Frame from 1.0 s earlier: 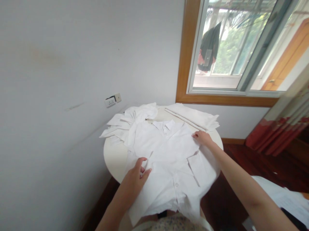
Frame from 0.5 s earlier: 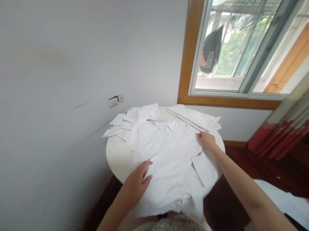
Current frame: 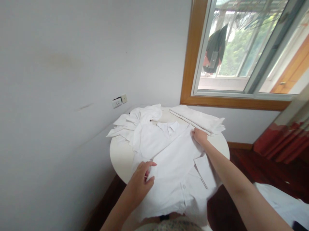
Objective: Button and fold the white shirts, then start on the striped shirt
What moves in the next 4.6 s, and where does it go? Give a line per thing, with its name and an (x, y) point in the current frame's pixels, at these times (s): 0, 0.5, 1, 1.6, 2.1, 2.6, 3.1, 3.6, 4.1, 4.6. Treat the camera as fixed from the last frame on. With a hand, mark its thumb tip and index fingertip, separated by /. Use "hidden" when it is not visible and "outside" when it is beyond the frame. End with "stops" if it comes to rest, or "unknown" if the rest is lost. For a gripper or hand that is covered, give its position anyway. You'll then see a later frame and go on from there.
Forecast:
white button-up shirt: (171, 168) (173, 168) (173, 167) (172, 168) (172, 168) (171, 166) (169, 162) (169, 161) (171, 162) (171, 163)
left hand: (150, 177)/(155, 166) (148, 170)/(149, 161) (150, 167)/(153, 158) (159, 141)/(157, 135) (158, 139)/(157, 134) (145, 127)/(143, 124) (145, 119)/(144, 119) (152, 124)/(152, 120) (171, 146)/(173, 140) (171, 145)/(173, 138)
right hand: (193, 131)/(195, 132) (194, 129)/(197, 133) (200, 133)/(203, 136) (194, 132)/(197, 133) (192, 130)/(195, 132) (190, 127)/(190, 126) (190, 122)/(188, 121) (190, 122)/(189, 120) (196, 133)/(198, 135) (197, 132)/(197, 132)

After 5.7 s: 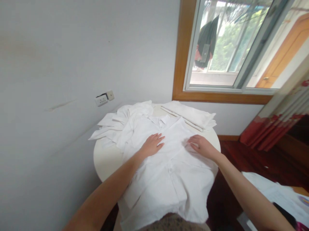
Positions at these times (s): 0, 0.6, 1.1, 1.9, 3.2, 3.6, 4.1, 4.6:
white button-up shirt: (166, 164) (164, 165) (164, 165) (164, 165) (163, 165) (164, 157) (166, 167) (164, 170)
left hand: (163, 144)/(165, 137) (165, 151)/(166, 142) (149, 138)/(150, 131) (148, 140)/(147, 132) (140, 123)/(140, 123) (135, 116)/(138, 113) (129, 149)/(136, 146) (146, 147)/(153, 144)
right hand: (190, 144)/(187, 143) (177, 153)/(176, 142) (182, 133)/(180, 127) (178, 133)/(182, 128) (182, 120)/(181, 120) (185, 116)/(183, 114) (196, 138)/(189, 134) (185, 141)/(179, 140)

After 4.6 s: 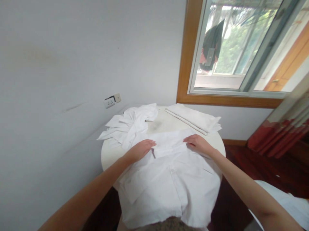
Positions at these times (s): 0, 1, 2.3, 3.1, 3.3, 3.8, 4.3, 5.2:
white button-up shirt: (168, 172) (168, 172) (167, 159) stops
left hand: (151, 149)/(157, 146) (142, 133)/(135, 138) (140, 134)/(137, 127) (150, 145)/(159, 139) (153, 145)/(161, 142) (153, 150)/(160, 145) (158, 133)/(161, 130) (149, 132)/(149, 125)
right hand: (189, 144)/(183, 142) (191, 129)/(195, 132) (191, 131)/(193, 125) (187, 142)/(179, 138) (184, 143)/(176, 136) (186, 146)/(177, 143) (171, 131)/(167, 129) (180, 129)/(184, 125)

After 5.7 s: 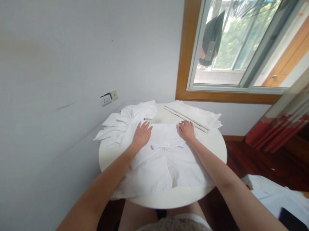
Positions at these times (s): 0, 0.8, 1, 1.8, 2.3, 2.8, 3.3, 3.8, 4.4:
white button-up shirt: (165, 158) (165, 158) (165, 158) (165, 158) (166, 155) (166, 137) (167, 139) stops
left hand: (151, 132)/(154, 127) (152, 152)/(155, 142) (149, 166)/(155, 155) (120, 201)/(135, 186) (121, 169)/(127, 167) (140, 131)/(138, 130) (143, 132)/(146, 128) (153, 139)/(149, 138) (152, 134)/(144, 140)
right hand: (179, 127)/(179, 125) (177, 148)/(175, 139) (183, 156)/(179, 145) (219, 188)/(202, 172) (219, 164)/(210, 162) (194, 130)/(194, 131) (192, 129)/(193, 125) (182, 136)/(183, 135) (186, 130)/(184, 128)

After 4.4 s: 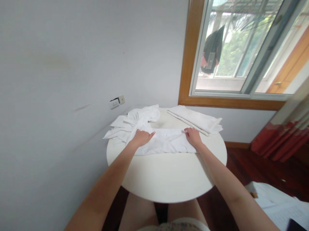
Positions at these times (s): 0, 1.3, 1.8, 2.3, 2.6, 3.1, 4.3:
left hand: (155, 134)/(148, 140) (168, 143)/(169, 139) (160, 147)/(162, 140) (154, 147)/(156, 140) (154, 144)/(155, 139) (166, 149)/(167, 142) (137, 143)/(130, 150)
right hand: (187, 132)/(185, 131) (170, 141)/(170, 137) (176, 145)/(176, 138) (190, 144)/(189, 138) (189, 141)/(189, 135) (172, 146)/(172, 139) (203, 139)/(210, 142)

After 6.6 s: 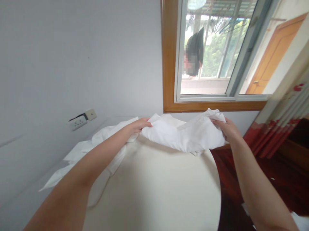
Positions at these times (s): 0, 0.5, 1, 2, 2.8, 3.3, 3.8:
white button-up shirt: (182, 136) (183, 128) (182, 128) (182, 130) (182, 133) stops
crumpled white shirt: (94, 146) (94, 146) (94, 146) (94, 146) (92, 159) (100, 170) (106, 172)
left hand: (153, 126)/(157, 123) (164, 120)/(161, 114) (171, 134)/(176, 128) (152, 148)/(155, 141) (114, 148)/(114, 148) (146, 171)/(149, 167) (139, 169)/(142, 163)

